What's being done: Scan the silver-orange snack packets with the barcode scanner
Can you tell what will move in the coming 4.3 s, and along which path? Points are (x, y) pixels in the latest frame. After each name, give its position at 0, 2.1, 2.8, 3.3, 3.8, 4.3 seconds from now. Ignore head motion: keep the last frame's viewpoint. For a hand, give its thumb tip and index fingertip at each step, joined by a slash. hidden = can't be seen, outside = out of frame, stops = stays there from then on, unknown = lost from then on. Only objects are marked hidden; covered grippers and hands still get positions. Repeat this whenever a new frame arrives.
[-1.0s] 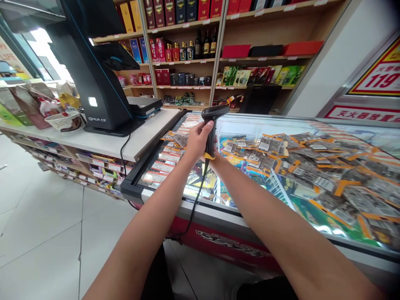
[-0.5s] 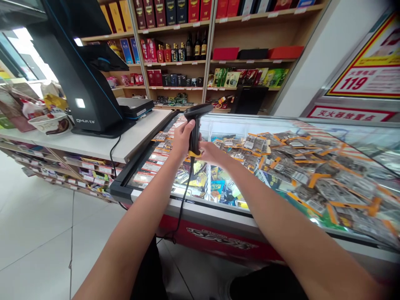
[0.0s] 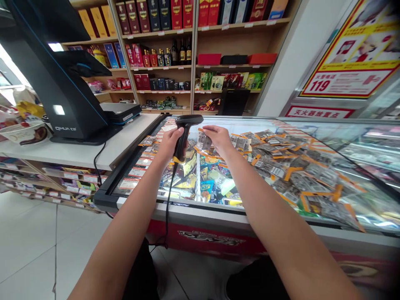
black barcode scanner: (184, 134) (171, 127) (188, 139) (187, 138) (165, 125) (151, 141)
silver-orange snack packet: (206, 141) (184, 146) hidden hidden hidden hidden
silver-orange snack packet: hidden hidden (211, 136) (211, 137) (182, 145) (170, 146)
left hand: (185, 126)/(185, 137) (170, 118)/(172, 129) (192, 133)/(188, 143) (191, 131)/(188, 141) (167, 117)/(167, 127) (149, 134)/(151, 144)
right hand: (201, 131)/(202, 128) (170, 166)/(170, 149) (211, 122)/(212, 129) (213, 123)/(212, 128) (213, 131)/(221, 115) (173, 154)/(175, 153)

